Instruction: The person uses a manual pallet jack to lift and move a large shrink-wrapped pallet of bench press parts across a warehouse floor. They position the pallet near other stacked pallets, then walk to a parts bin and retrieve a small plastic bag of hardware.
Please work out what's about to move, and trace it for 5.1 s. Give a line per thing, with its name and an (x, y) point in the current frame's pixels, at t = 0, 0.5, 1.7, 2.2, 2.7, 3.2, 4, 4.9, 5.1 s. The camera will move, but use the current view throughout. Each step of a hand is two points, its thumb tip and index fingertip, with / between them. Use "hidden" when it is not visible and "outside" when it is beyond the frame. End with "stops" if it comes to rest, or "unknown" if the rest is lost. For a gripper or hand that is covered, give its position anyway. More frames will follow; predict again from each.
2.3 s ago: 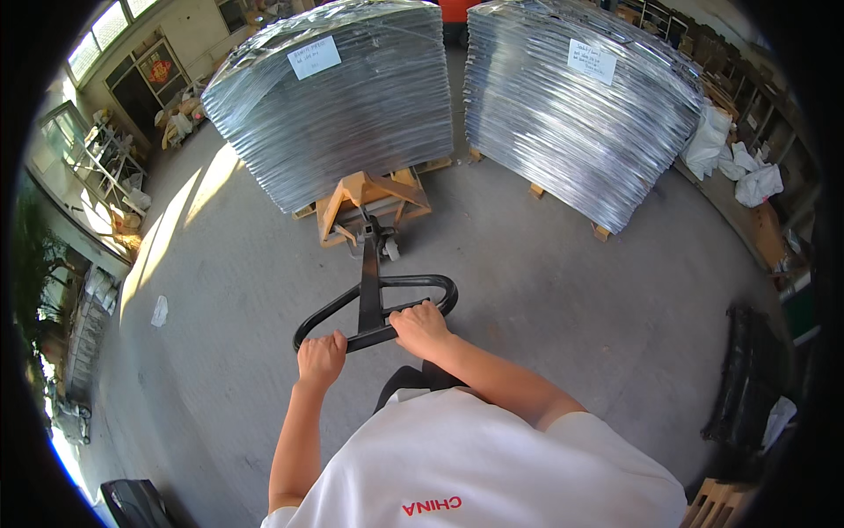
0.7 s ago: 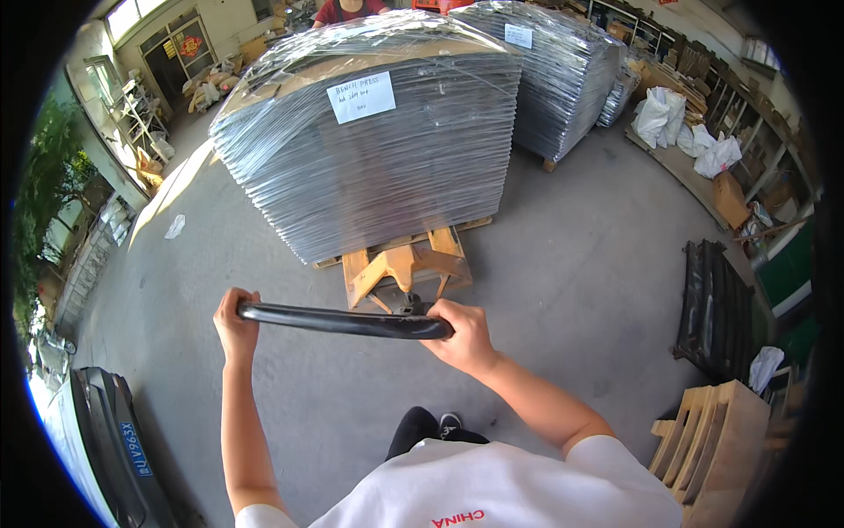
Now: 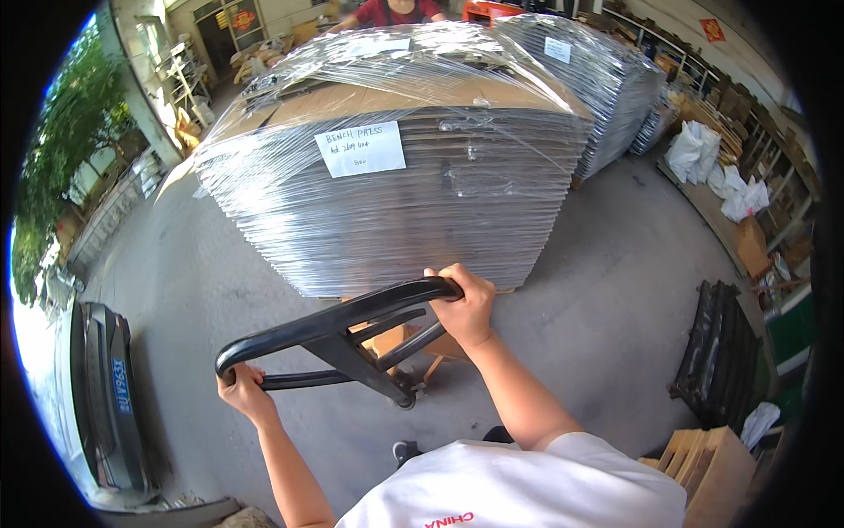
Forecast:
orange manual pallet jack with black handle: (389, 354) (687, 219) (619, 123) (604, 81) (571, 61) (549, 46) (514, 31) (491, 19) (487, 17)
large shrink-wrapped pallet of bench press parts: (393, 165) (659, 136) (601, 86) (591, 57) (560, 39) (545, 25) (523, 16) (504, 7) (502, 7)
left hand: (235, 355)/(242, 364) (692, 292)/(692, 294) (639, 153)/(638, 156) (622, 102)/(622, 103) (585, 78)/(585, 79) (548, 61)/(551, 62) (486, 32)/(489, 37) (470, 15)/(470, 16) (463, 14)/(463, 16)
right hand: (424, 272)/(444, 282) (682, 182)/(686, 185) (612, 103)/(617, 107) (600, 70)/(604, 72) (567, 48)/(571, 50) (548, 34)/(553, 37) (523, 25)/(527, 28) (517, 24)/(519, 27) (515, 22)/(516, 24)

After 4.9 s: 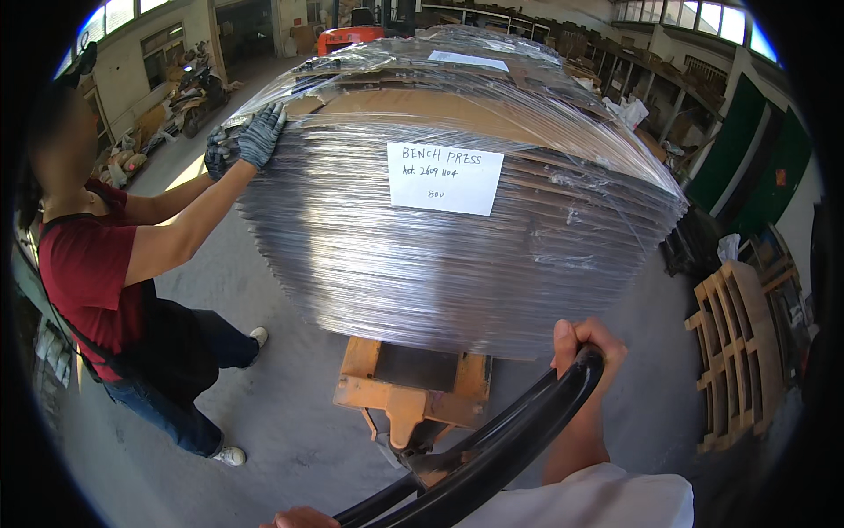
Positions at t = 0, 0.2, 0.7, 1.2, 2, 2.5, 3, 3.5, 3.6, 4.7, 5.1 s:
orange manual pallet jack with black handle: (415, 422) (401, 414) (395, 399) (363, 391) (349, 375) (381, 318) (377, 319) (384, 329) (384, 331) (375, 319) (372, 321)
large shrink-wrapped pallet of bench press parts: (455, 198) (436, 194) (448, 161) (369, 149) (330, 158) (409, 115) (409, 120) (403, 117) (403, 117) (414, 94) (414, 94)
left hand: outside (250, 494)/(264, 504) (228, 419)/(233, 425) (209, 387)/(213, 396) (176, 316)/(183, 311) (259, 225)/(253, 225) (276, 209)/(276, 224) (285, 217)/(286, 232) (285, 217)/(285, 232) (252, 257)/(259, 276) (246, 255)/(257, 277)
right hand: (556, 323)/(572, 352) (545, 317)/(560, 347) (516, 295)/(531, 327) (483, 308)/(491, 341) (415, 342)/(411, 388) (439, 223)/(440, 243) (444, 225)/(443, 245) (456, 229)/(455, 249) (456, 229)/(455, 248) (437, 258)/(442, 277) (437, 267)/(445, 284)

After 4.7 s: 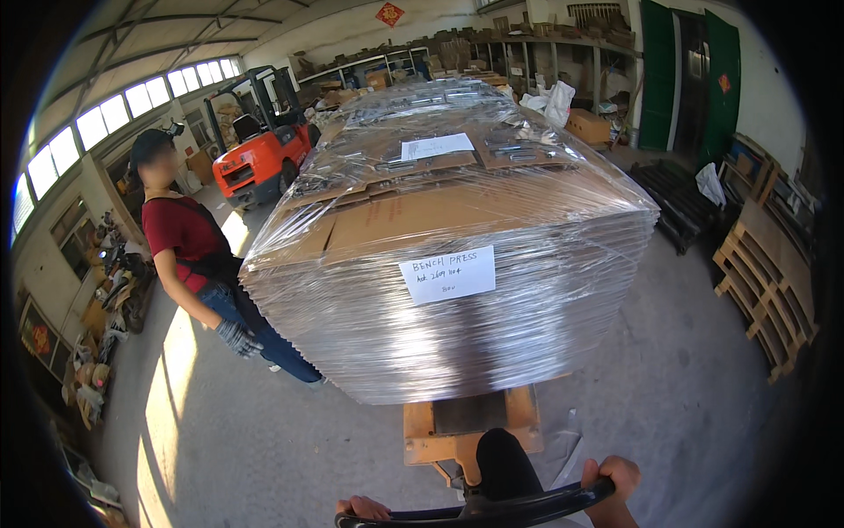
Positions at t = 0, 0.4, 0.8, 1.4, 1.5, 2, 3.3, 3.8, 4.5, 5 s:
orange manual pallet jack with black handle: (467, 455) (466, 459) (470, 464) (472, 463) (467, 456) (468, 446) (504, 468) stops
white handwritten paper label: (437, 147) (437, 147) (437, 147) (437, 147) (437, 147) (437, 147) (441, 162) (608, 508) outside outside
left hand: (348, 505)/(371, 519) (346, 513)/(373, 524) (357, 515)/outside (353, 490)/(365, 509) (349, 481)/(360, 499) (350, 464)/(360, 481) outside outside outside outside
right hand: (589, 463)/(602, 476) (592, 470)/(606, 480) (592, 480)/(605, 489) (578, 491)/(594, 486) (589, 514)/(584, 496) (482, 296)/(482, 269) (461, 176)/(462, 169) (616, 487)/(626, 466) outside outside

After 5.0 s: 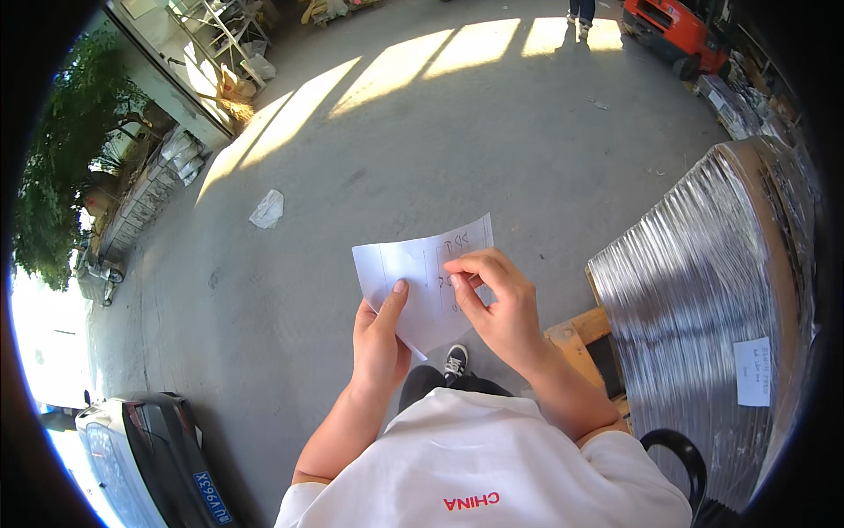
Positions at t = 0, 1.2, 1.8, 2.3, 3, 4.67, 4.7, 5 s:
white handwritten paper label: (425, 280) (702, 78) (721, 50) (738, 59) (748, 60) hidden hidden hidden
left hand: (407, 285)/(414, 271) (698, 65)/(696, 70) (719, 50)/(720, 54) (735, 60)/(736, 61) (744, 62)/(745, 63) (777, 103)/(777, 104) stops
right hand: (452, 277)/(447, 273) (731, 114)/(730, 113) (721, 59)/(722, 58) (737, 65)/(738, 65) (745, 65)/(745, 65) unknown

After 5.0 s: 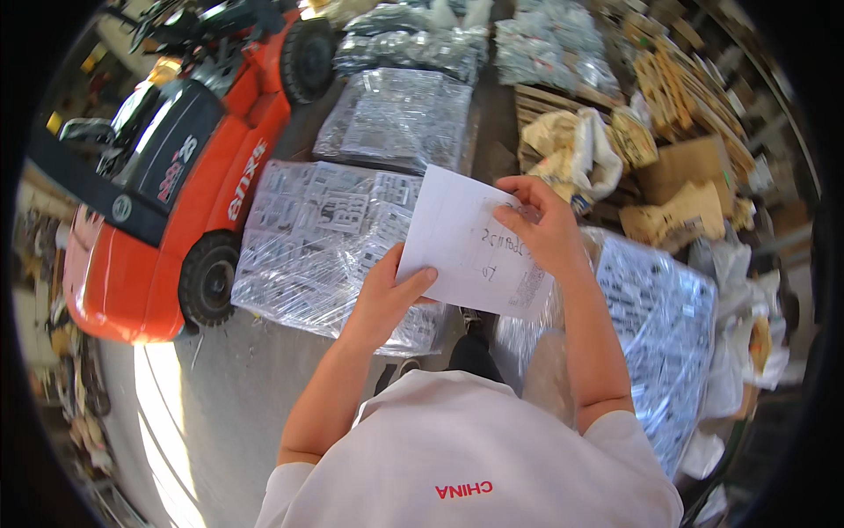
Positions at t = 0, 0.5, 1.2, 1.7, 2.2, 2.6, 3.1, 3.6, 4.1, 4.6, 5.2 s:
white handwritten paper label: (477, 246) (424, 134) (404, 205) (397, 182) (449, 116) (399, 119) (372, 147) (378, 153) (377, 157) (384, 160) (389, 159)
left hand: (436, 268)/(433, 248) (429, 187)/(421, 190) (412, 259)/(404, 247) (432, 236)/(425, 218) (463, 126)/(440, 125) (399, 128)/(398, 132) (387, 142)/(384, 143) (390, 152)/(388, 153) (385, 155)/(383, 158) (375, 159)/(380, 164) (383, 164)/(388, 172)
right hand: (495, 216)/(504, 186) (447, 176)/(447, 165) (459, 214)/(459, 205) (547, 140)/(530, 142) (464, 110)/(466, 112) (425, 124)/(419, 118) (475, 141)/(472, 141) (472, 136)/(470, 139) (471, 141)/(471, 144) (489, 144)/(488, 147) (512, 149)/(512, 152)

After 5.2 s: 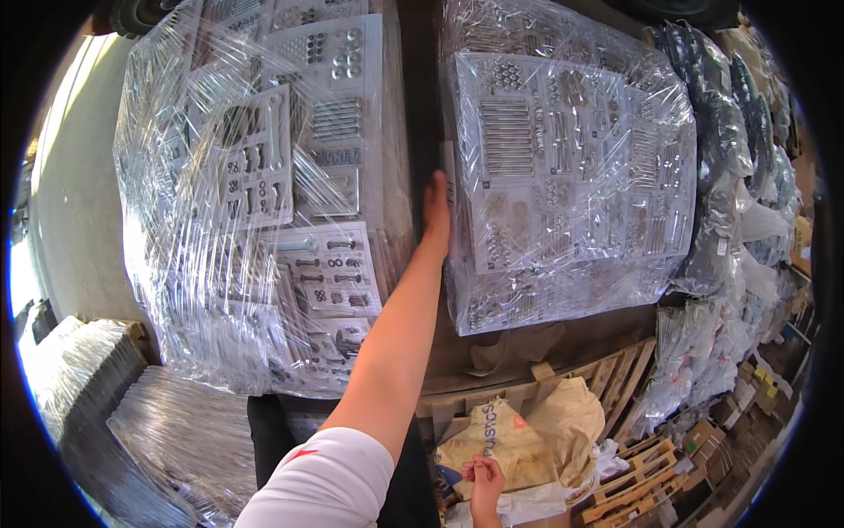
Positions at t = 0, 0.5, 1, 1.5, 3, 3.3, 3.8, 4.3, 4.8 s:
left hand: (429, 175)/(429, 177) (430, 183)/(432, 189) (452, 205)/(430, 209) (245, 458)/(250, 449) (75, 348)/(83, 352) (55, 286)/(58, 291) unknown
right hand: (480, 463)/(475, 460) (466, 461)/(461, 458) (463, 478)/(459, 474) (448, 485)/(444, 482) (43, 170)/(47, 169) unknown

